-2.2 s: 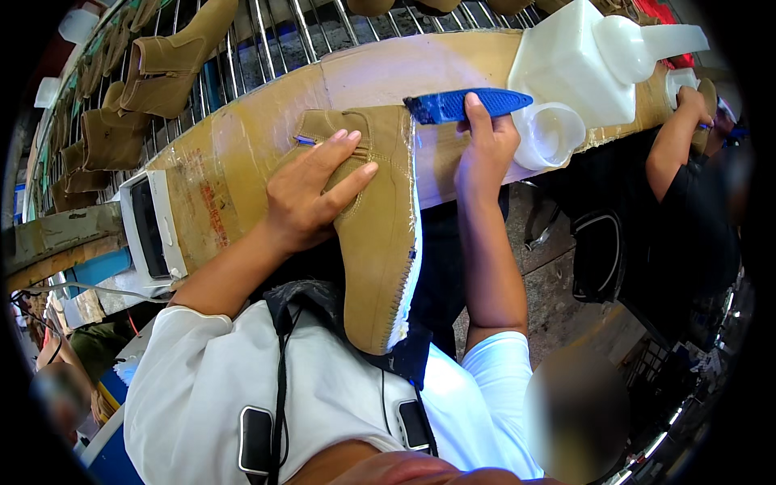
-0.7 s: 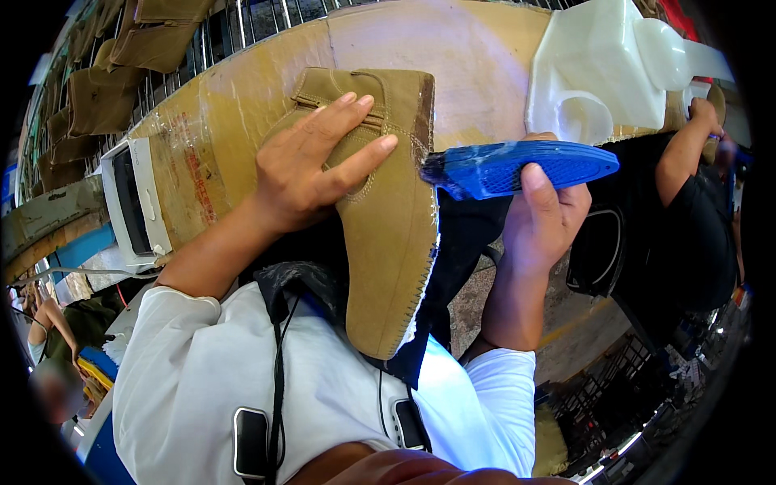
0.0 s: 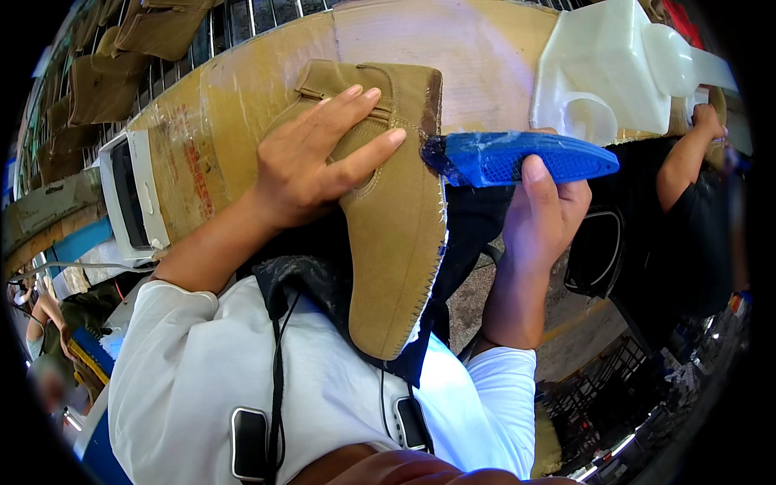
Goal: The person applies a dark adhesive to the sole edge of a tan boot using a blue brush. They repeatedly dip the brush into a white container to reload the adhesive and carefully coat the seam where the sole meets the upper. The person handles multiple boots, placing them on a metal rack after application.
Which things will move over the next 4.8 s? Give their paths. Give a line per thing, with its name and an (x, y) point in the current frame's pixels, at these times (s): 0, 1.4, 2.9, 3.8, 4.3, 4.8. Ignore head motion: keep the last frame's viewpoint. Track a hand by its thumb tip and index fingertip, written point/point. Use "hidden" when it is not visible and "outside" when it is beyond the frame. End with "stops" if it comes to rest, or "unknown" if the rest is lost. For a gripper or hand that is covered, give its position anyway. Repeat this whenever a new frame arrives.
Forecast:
blue glue brush: (519, 159) (566, 352) (672, 295) (589, 149) (590, 148) (608, 184)
tan suede boot: (386, 196) (414, 198) (512, 136) (397, 82) (419, 175) (422, 169)
left hand: (371, 154)/(390, 132) (381, 144)/(427, 110) (417, 108)/(485, 43) (371, 119)/(370, 6) (388, 243)/(419, 97) (380, 250)/(413, 93)
right hand: (535, 167)/(529, 140) (595, 383)/(591, 313) (660, 371)/(687, 285) (592, 153)/(598, 144) (623, 153)/(612, 130) (625, 207)/(631, 173)

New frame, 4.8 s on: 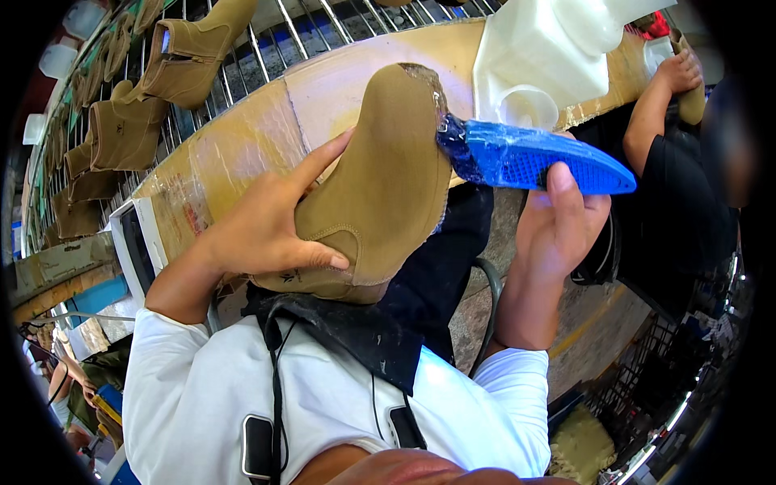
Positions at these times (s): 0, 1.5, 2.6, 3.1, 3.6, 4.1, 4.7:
blue glue brush: (536, 159) (528, 245) (514, 216) (556, 152) (503, 174) (540, 245) (554, 252)
tan suede boot: (370, 194) (366, 195) (360, 184) (346, 181) (353, 185) (356, 187) (360, 187)
left hand: (349, 267)/(351, 134) (368, 201)/(372, 114) (364, 170)/(368, 113) (341, 143)/(345, 113) (356, 147)/(351, 116) (332, 119)/(359, 116) (312, 116)/(355, 112)
right hand: (557, 173)/(557, 141) (514, 277)/(532, 221) (517, 230)/(529, 189) (550, 154)/(557, 147) (513, 180)/(514, 159) (537, 278)/(551, 230) (554, 262)/(578, 245)

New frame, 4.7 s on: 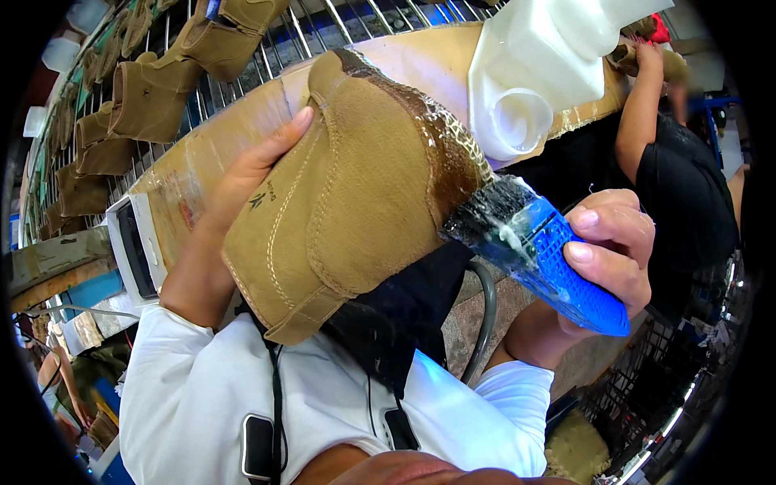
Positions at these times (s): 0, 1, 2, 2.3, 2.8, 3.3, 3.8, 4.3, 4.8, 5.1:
blue glue brush: (540, 255) (518, 208) (486, 160) (585, 209) (594, 196) (562, 180) (521, 159) (511, 158) (533, 179) (490, 134)
tan suede boot: (352, 188) (318, 192) (276, 163) outside outside outside stops
tan suede boot: (230, 33) (230, 33) (230, 33) (230, 33) (230, 33) (230, 33) outside outside stops
tan suede boot: (152, 95) (152, 95) (152, 95) (152, 95) (152, 95) (152, 95) (152, 95) (175, 52) (159, 77) (231, 166)
left hand: (303, 116)/(346, 113) (308, 160)/(369, 149) (266, 90)/(326, 75) outside outside (229, 2)/outside outside (228, 49)/outside (182, 37)/outside (205, 90)/outside
right hand: (540, 264)/(564, 248) (554, 230)/(535, 184) (497, 166)/(507, 145) (594, 226)/(592, 212) (605, 210)/(597, 198) (579, 195)/(572, 187) (533, 189)/(534, 156) (510, 194)/(522, 171) (526, 209)/(536, 174) (469, 166)/(489, 134)

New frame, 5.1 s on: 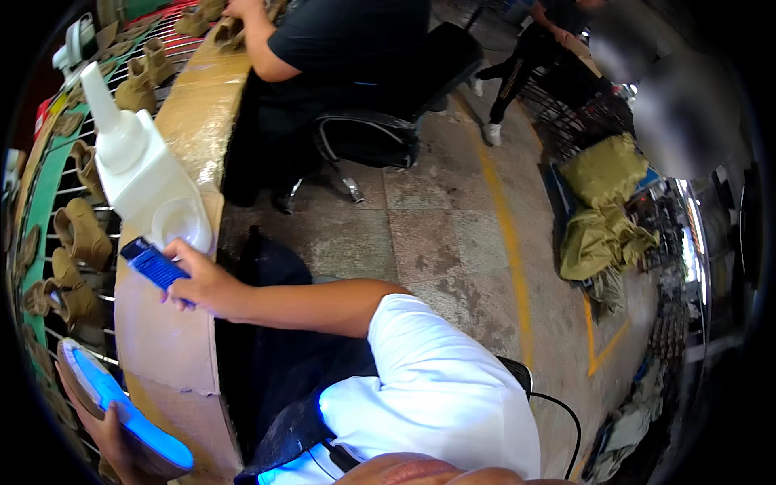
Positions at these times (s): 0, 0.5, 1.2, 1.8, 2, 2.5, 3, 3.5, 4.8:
blue glue brush: (158, 268) (167, 262) (137, 293) (145, 284) (145, 298) (185, 346) (178, 313) (149, 319) (204, 293)
tan suede boot: (121, 412) (132, 371) (136, 382) (137, 376) (138, 377) (151, 381) (161, 383) (164, 383) (178, 404)
left hand: (109, 405)/(58, 365) (155, 351)/(119, 319) (160, 345)/(123, 321) (160, 349)/(124, 323) (160, 348)/(123, 321) (136, 350)/(127, 328) (133, 353)/(138, 342) (136, 351)/(140, 342) (123, 365)/(109, 346)
right hand: (171, 292)/(161, 265) (176, 276)/(172, 263) (151, 303)/(141, 292) (157, 295)/(146, 285) (160, 308)/(148, 297) (199, 348)/(185, 335) (188, 325)/(180, 317) (172, 325)/(153, 306) (206, 275)/(193, 297)

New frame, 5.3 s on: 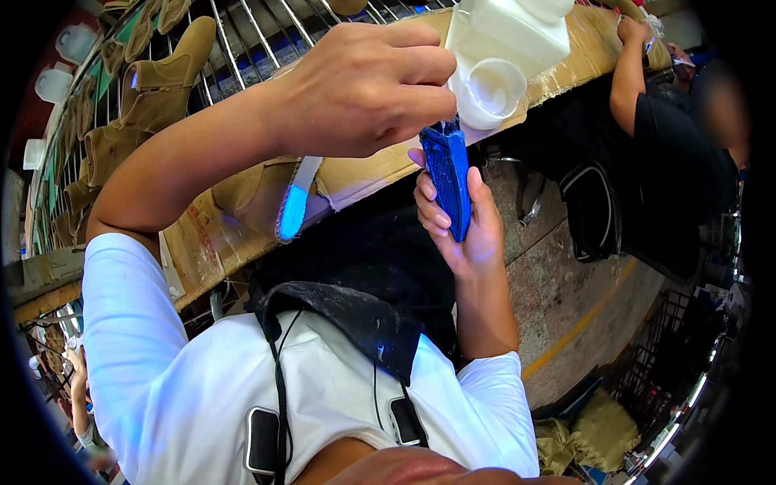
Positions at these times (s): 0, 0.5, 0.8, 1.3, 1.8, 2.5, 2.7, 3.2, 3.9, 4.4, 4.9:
blue glue brush: (446, 176) (436, 180) (436, 168) (455, 170) (459, 165) (475, 166) (462, 138) (433, 77) (598, 176) (586, 168) (582, 182)
tan suede boot: (264, 188) (264, 188) (264, 188) (264, 188) (264, 188) (264, 188) (264, 188) (264, 188) (292, 143) (286, 144) (286, 144)
left hand: (426, 119)/(445, 109) (409, 121)/(423, 117) (366, 54)/(375, 42) (318, 98)/(322, 91) (325, 74)/(327, 64) (306, 80)/(316, 78) (281, 94)/(277, 81) (242, 122)/(226, 112) (269, 154)/(291, 122) (355, 135)/(534, 243) unknown
right hand: (480, 165)/(416, 154) (464, 164)/(402, 163) (468, 162)/(409, 160) (482, 164)/(430, 157) (484, 161)/(433, 152) (501, 164)/(449, 153) (489, 134)/(441, 126) (455, 103)/(432, 84) (620, 185)/(608, 177) (608, 164)/(596, 160) (604, 175)/(588, 161)

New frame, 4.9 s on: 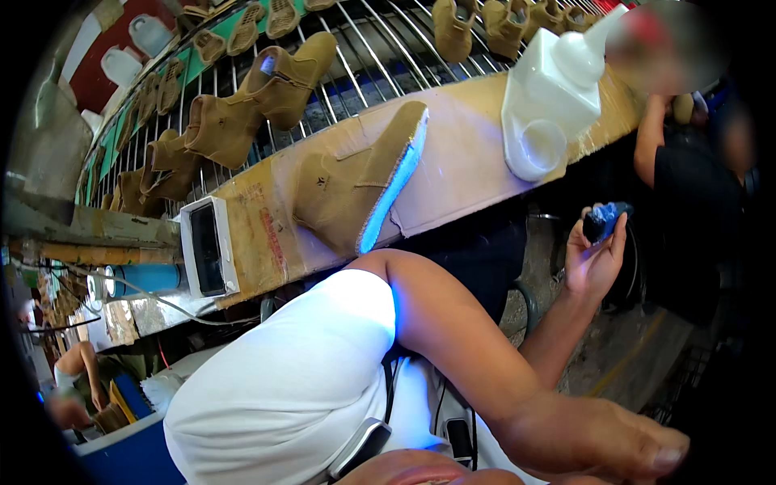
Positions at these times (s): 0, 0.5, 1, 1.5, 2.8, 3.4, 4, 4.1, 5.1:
blue glue brush: (605, 222) (600, 233) (604, 236) (596, 164) (564, 155) (481, 140) (481, 173) (482, 174) (506, 193)
tan suede boot: (359, 184) (359, 184) (359, 184) (359, 184) (331, 184) (404, 211) (404, 210) (404, 211) (410, 212)
right hand: (623, 214)/(610, 203) (620, 240)/(613, 233) (621, 245)/(616, 237) (584, 163)/(591, 166) (558, 150)/(563, 150) (480, 136)/(479, 141) (482, 172)/(484, 167) (483, 173)/(484, 168) (506, 196)/(507, 183)

